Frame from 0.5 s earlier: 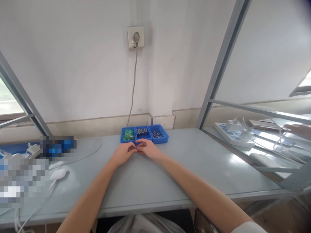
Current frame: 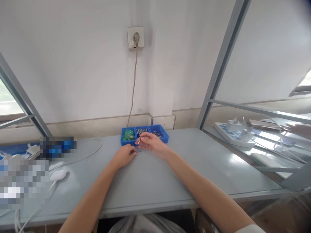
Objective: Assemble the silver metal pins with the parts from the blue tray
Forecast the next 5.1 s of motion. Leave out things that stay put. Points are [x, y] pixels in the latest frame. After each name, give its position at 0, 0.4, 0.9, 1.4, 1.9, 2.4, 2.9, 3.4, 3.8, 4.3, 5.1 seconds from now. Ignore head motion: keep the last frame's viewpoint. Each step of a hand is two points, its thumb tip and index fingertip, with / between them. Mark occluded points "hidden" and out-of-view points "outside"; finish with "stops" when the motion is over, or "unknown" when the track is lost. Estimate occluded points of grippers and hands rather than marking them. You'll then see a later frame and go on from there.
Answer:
silver metal pin: [139, 139] [151, 135] [160, 131] hidden hidden hidden hidden hidden hidden hidden hidden
silver metal pin: [138, 153] [138, 153] [139, 153] [138, 146] [139, 145] [141, 138] [140, 139] [140, 139] [154, 132] hidden hidden
left hand: [136, 153]/[135, 155] [135, 153]/[135, 155] [135, 153]/[135, 156] [136, 147]/[137, 149] [136, 146]/[137, 147] [109, 133]/[110, 135] [90, 135]/[87, 139] [89, 136]/[87, 139] [106, 126]/[106, 128] [118, 139]/[118, 142] [117, 137]/[118, 137]
right hand: [142, 139]/[141, 138] [149, 131]/[151, 139] [161, 124]/[165, 131] [144, 139]/[150, 148] [140, 141]/[145, 147] [146, 136]/[146, 140] [144, 138]/[145, 141] [144, 138]/[144, 142] [153, 130]/[152, 132] [159, 129]/[160, 131] [165, 134]/[170, 139]

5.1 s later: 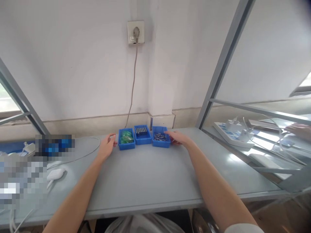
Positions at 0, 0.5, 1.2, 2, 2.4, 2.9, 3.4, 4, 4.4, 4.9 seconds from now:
blue plastic bin: [161, 137] [162, 137] [161, 138] [158, 139] [158, 139] [158, 140] stops
bunch of green plastic packets: [127, 137] [122, 141] [124, 138] [125, 138] [126, 140] [126, 141] [129, 146] [132, 151] [133, 151] [139, 158]
bunch of thin silver pins: [160, 137] [162, 138] [160, 140] [157, 143] [155, 145] [155, 145] [153, 146] [152, 148] stops
left hand: [115, 135]/[116, 135] [118, 141]/[117, 142] [124, 143]/[116, 142] [125, 145]/[116, 140] [126, 146]/[117, 140] [126, 148]/[117, 141] [126, 150]/[115, 135] [128, 153]/[114, 128] [128, 153]/[120, 130] [127, 152]/[121, 130]

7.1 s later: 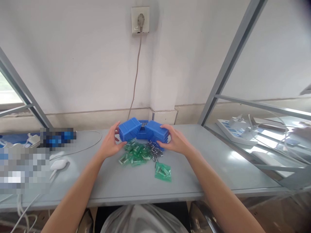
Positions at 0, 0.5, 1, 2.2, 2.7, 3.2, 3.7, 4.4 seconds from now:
blue plastic bin: [129, 129] [127, 129] [124, 126] [116, 130] [117, 131] [123, 126] [128, 129] [128, 130]
blue plastic bin: [157, 133] [158, 132] [159, 131] [168, 130] [160, 129] stops
left hand: [125, 142]/[119, 122] [124, 141]/[116, 120] [123, 139]/[115, 119] [110, 129]/[109, 133] [110, 129]/[109, 134] [117, 123]/[117, 126] [123, 127]/[123, 131] [129, 132]/[124, 128]
right hand: [158, 142]/[159, 127] [160, 141]/[160, 127] [162, 139]/[163, 125] [168, 127]/[175, 125] [162, 132]/[159, 132] [159, 132]/[156, 132] [158, 133]/[156, 133] [156, 134]/[156, 131]

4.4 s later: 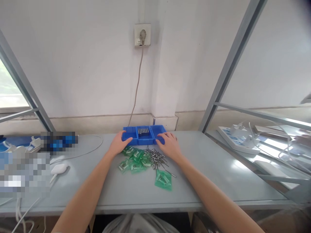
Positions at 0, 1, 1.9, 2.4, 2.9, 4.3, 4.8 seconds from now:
blue plastic bin: [144, 135] [143, 134] [144, 135] [144, 135] [141, 130] [150, 138] [149, 139]
bunch of silver metal cylinders: [143, 131] [143, 132] [144, 132] [144, 131] [140, 125] [148, 144] [147, 146]
left hand: [130, 137]/[126, 133] [128, 138]/[126, 139] [130, 139]/[126, 141] [129, 139]/[126, 141] [137, 131]/[133, 129] [136, 147]/[133, 147] [141, 158]/[136, 147]
right hand: [157, 140]/[157, 137] [148, 139]/[147, 140] [148, 138]/[146, 139] [150, 138]/[146, 138] [148, 138]/[143, 137] [156, 135]/[157, 135] [153, 137]/[157, 133]

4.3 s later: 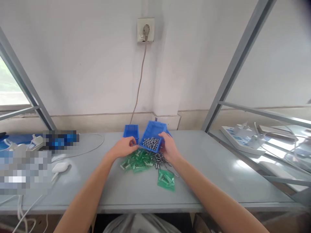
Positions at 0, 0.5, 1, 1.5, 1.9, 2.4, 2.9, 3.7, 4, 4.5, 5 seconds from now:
blue plastic bin: [153, 137] [152, 138] [150, 139] [146, 139] [145, 138] [144, 137] [145, 137] stops
bunch of silver metal cylinders: [151, 143] [150, 145] [147, 145] [144, 147] [143, 146] [143, 146] [142, 148] [140, 151] [142, 152] stops
left hand: [139, 146]/[136, 146] [144, 158]/[139, 146] [144, 159]/[138, 144] [142, 160]/[136, 148] [142, 160]/[136, 150] [142, 160]/[137, 148] [142, 160]/[136, 149] [143, 157]/[137, 143] [150, 186]/[145, 152] [147, 163]/[141, 146] [148, 154]/[141, 147]
right hand: [158, 134]/[160, 134] [156, 136]/[160, 131] [152, 137]/[156, 132] [147, 141]/[152, 133] [146, 143]/[151, 132] [145, 144]/[150, 132] [145, 143]/[150, 131] [146, 141]/[152, 130] stops

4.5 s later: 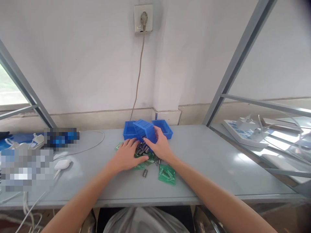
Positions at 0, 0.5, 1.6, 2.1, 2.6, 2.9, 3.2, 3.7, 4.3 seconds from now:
blue plastic bin: [145, 131] [147, 132] [151, 131] [162, 126] [153, 126] [147, 117] [148, 125] [146, 128] [147, 129]
left hand: [147, 159]/[141, 142] [149, 150]/[142, 143] [148, 151]/[142, 141] [148, 151]/[143, 141] [144, 139]/[145, 137] [144, 129]/[143, 128] [145, 132]/[144, 132] [142, 134]/[143, 132] [139, 134]/[142, 133]
right hand: [145, 139]/[150, 126] [147, 137]/[152, 125] [151, 134]/[155, 121] [171, 120]/[168, 117] [164, 121]/[157, 119] [172, 117]/[171, 115] [164, 125]/[165, 123] [160, 132]/[162, 129] [159, 132]/[160, 130]

